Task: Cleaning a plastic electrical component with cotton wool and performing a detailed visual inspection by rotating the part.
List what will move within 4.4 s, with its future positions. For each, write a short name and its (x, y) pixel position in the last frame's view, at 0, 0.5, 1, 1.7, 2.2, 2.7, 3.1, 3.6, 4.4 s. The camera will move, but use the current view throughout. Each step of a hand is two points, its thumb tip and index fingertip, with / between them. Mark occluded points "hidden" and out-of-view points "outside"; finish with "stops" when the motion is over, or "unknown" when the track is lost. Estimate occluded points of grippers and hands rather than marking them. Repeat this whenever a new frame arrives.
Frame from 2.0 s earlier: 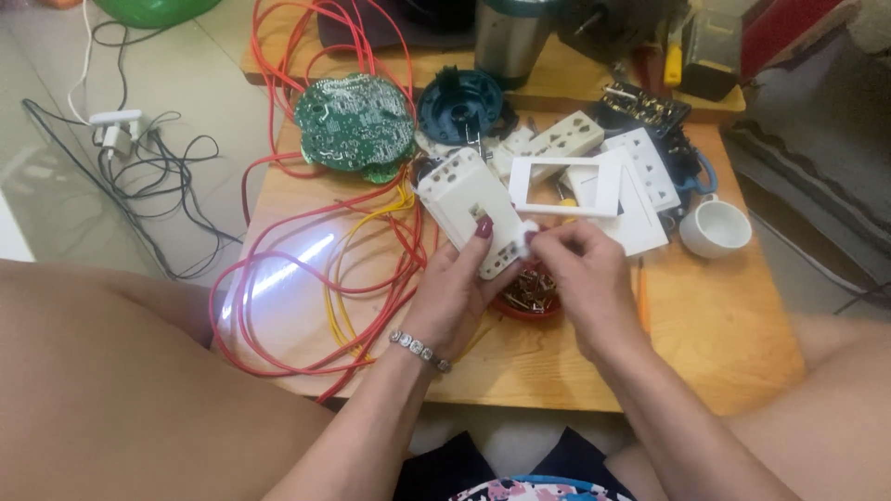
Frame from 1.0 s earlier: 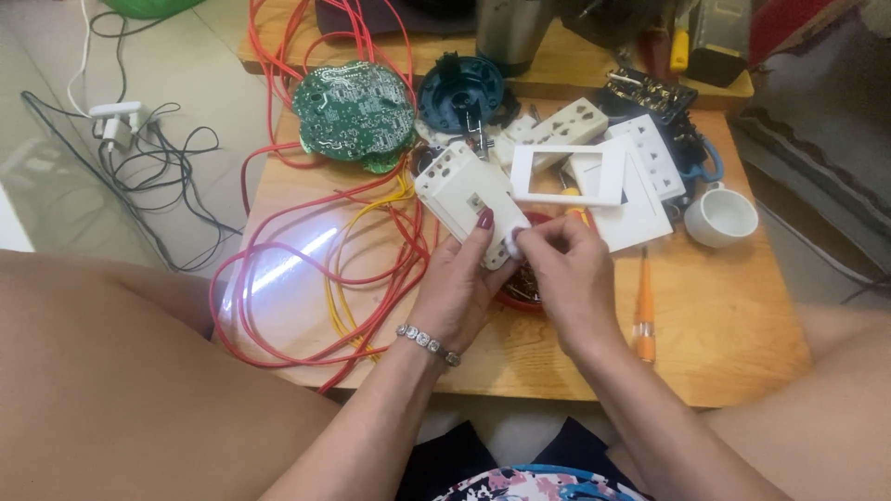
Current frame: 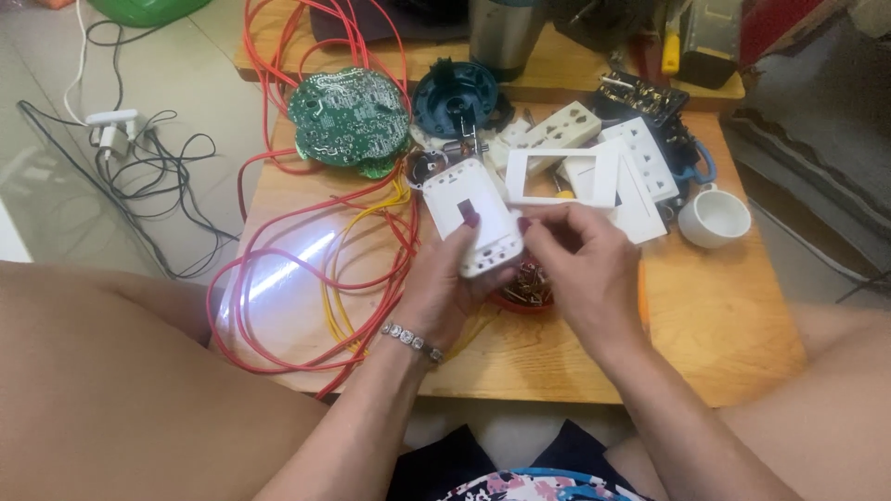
white plastic switch mounting plate: (472, 216) (489, 225) (480, 218) (484, 222) (468, 212) (470, 197) (457, 194) (460, 190) (465, 192)
small white cotton wool wad: (518, 223) (527, 204) (511, 221) (509, 219) (529, 214) (521, 220) (501, 228) stops
left hand: (476, 217)/(478, 220) (492, 212)/(469, 189) (487, 205)/(459, 181) (492, 208)/(466, 182) (457, 205)/(458, 199) (488, 214)/(494, 201) (472, 213)/(481, 197) (478, 207)/(487, 195) (484, 211)/(492, 202)
right hand: (529, 227)/(522, 224) (530, 216)/(527, 207) (511, 229)/(509, 227) (505, 225)/(508, 231) (541, 214)/(536, 207) (533, 219)/(528, 210) (508, 239)/(503, 229) (505, 235)/(510, 237) (509, 234)/(507, 226)

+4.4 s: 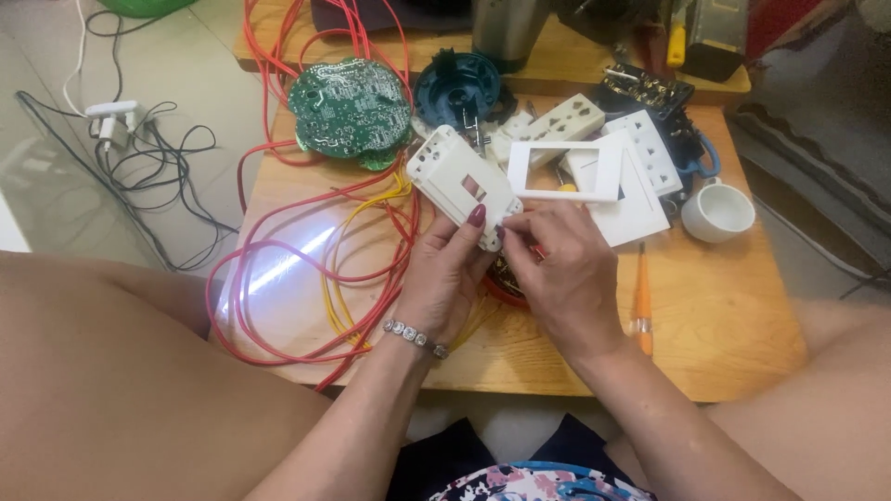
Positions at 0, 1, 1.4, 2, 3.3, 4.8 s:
small white cotton wool wad: (503, 220) (508, 215) (512, 215) (519, 210) (503, 224) (525, 204)
right hand: (508, 229)/(507, 220) (513, 222)/(517, 216) (514, 219)/(512, 217) (528, 213)/(532, 211) (506, 235)/(510, 227) (537, 208)/(530, 199)

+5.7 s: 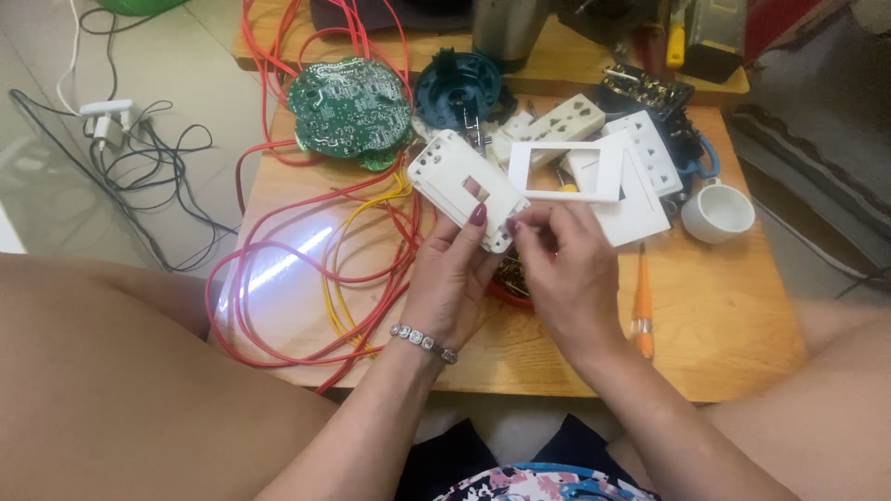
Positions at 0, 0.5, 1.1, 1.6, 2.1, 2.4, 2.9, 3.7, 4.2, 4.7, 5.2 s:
white plastic switch mounting plate: (468, 189) (469, 192) (467, 190) (463, 191) (467, 190) (476, 200) (502, 222) (516, 195) (477, 201) (494, 211) (489, 214)
small white cotton wool wad: (508, 221) (519, 219) (536, 207) (508, 228) (525, 222) (523, 225) (537, 202) (567, 197) (562, 203) (544, 209) (537, 217)
left hand: (483, 207)/(485, 192) (484, 208)/(486, 191) (474, 206)/(479, 190) (465, 207)/(475, 196) (466, 208)/(462, 185) (468, 197)/(455, 179) (493, 221)/(473, 190) (478, 209)/(483, 197) (486, 208)/(473, 202) (500, 217)/(499, 217) (493, 222)/(490, 217)
right hand: (519, 225)/(517, 223) (530, 220)/(532, 222) (548, 212)/(542, 201) (507, 231)/(521, 224) (536, 218)/(550, 213) (525, 216)/(532, 215) (531, 201)/(535, 198) (575, 199)/(569, 192) (568, 195)/(563, 187) (546, 210)/(551, 202) (549, 227)/(542, 219)

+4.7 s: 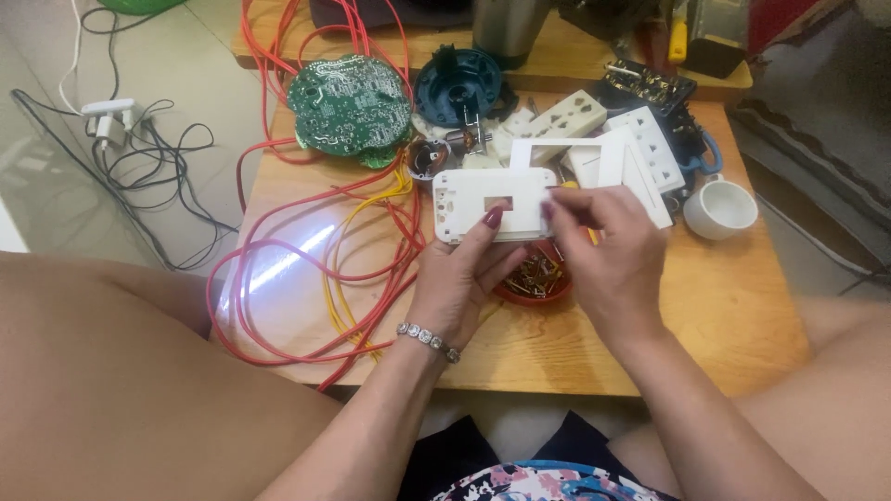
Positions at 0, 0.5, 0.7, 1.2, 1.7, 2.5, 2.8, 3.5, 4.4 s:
white plastic switch mounting plate: (494, 205) (489, 208) (486, 206) (491, 210) (490, 203) (486, 207) (484, 197) (481, 202) (466, 204)
small white cotton wool wad: (544, 203) (538, 211) (539, 212) (538, 206) (541, 206) (533, 205) (558, 198) (529, 204) (519, 195)
left hand: (500, 211)/(499, 211) (493, 216)/(491, 211) (490, 215)/(489, 210) (496, 220)/(497, 217) (494, 213)/(495, 208) (491, 212)/(494, 206) (483, 206)/(488, 202) (473, 203)/(486, 203) (471, 207)/(472, 203)
right hand: (547, 204)/(552, 196) (550, 221)/(543, 212) (547, 217)/(538, 204) (544, 210)/(547, 197) (552, 212)/(545, 208) (544, 211)/(541, 205) (570, 197)/(561, 186) (544, 210)/(537, 201) (529, 201)/(524, 190)

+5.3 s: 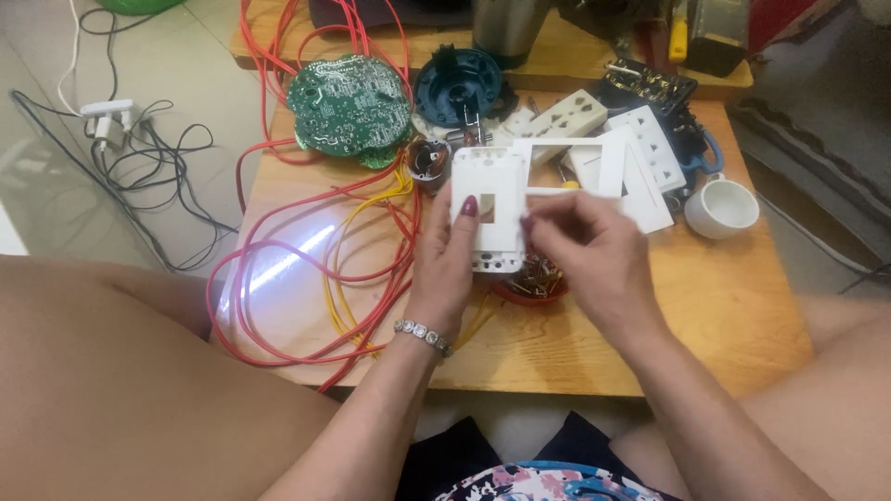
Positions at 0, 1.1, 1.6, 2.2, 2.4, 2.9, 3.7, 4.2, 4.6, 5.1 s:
white plastic switch mounting plate: (487, 209) (496, 220) (489, 223) (498, 220) (507, 222) (518, 236) (503, 227) (489, 220) (501, 224) (497, 231)
small white cotton wool wad: (523, 213) (534, 198) (523, 204) (521, 203) (515, 197) (517, 183) (551, 175) (506, 221) (493, 203) (481, 214)
left hand: (474, 200)/(462, 173) (474, 211)/(473, 194) (475, 210)/(470, 195) (484, 200)/(497, 207) (507, 194)/(532, 206) (491, 204)/(544, 223) (470, 199)/(531, 213) (450, 194)/(506, 197) (460, 191)/(527, 198) (457, 202)/(519, 210)
right hand: (527, 227)/(525, 215) (544, 204)/(537, 199) (529, 207)/(520, 208) (530, 205)/(520, 199) (513, 193)/(516, 184) (525, 186)/(527, 175) (564, 176)/(564, 167) (513, 227)/(514, 221) (507, 204)/(507, 199) (496, 217)/(494, 213)

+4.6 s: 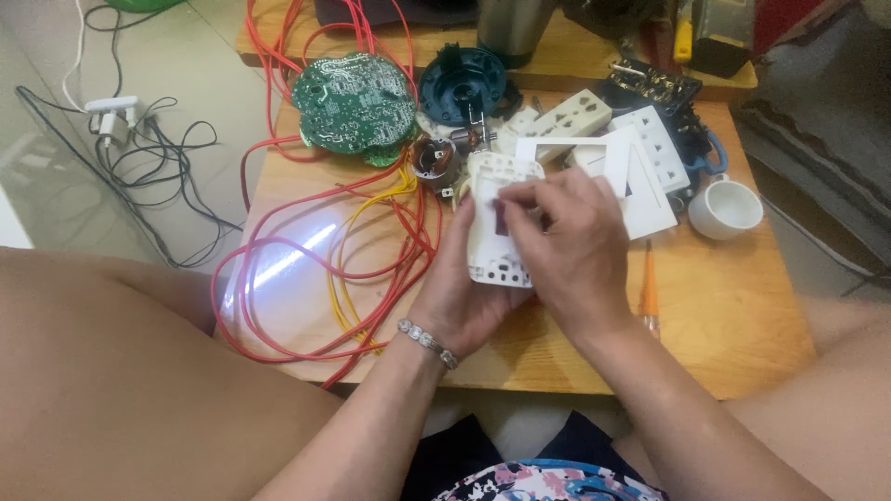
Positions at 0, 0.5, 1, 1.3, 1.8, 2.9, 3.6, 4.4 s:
white plastic switch mounting plate: (503, 220) (498, 227) (497, 230) (497, 229) (498, 223) (506, 229) (498, 225) (487, 201)
small white cotton wool wad: (494, 199) (482, 210) (480, 220) (477, 207) (475, 203) (493, 187) (482, 203) (465, 235)
left hand: (461, 186)/(529, 194) (458, 197)/(521, 206) (453, 196)/(518, 206) (456, 198)/(518, 206) (458, 190)/(518, 195) (478, 192)/(528, 197) (466, 184)/(520, 193) (446, 177)/(505, 195)
right hand: (509, 200)/(508, 195) (498, 213)/(495, 209) (498, 218)/(493, 214) (491, 209)/(486, 204) (483, 201)/(484, 198) (501, 193)/(502, 177) (493, 211)/(486, 200) (473, 242)/(475, 236)

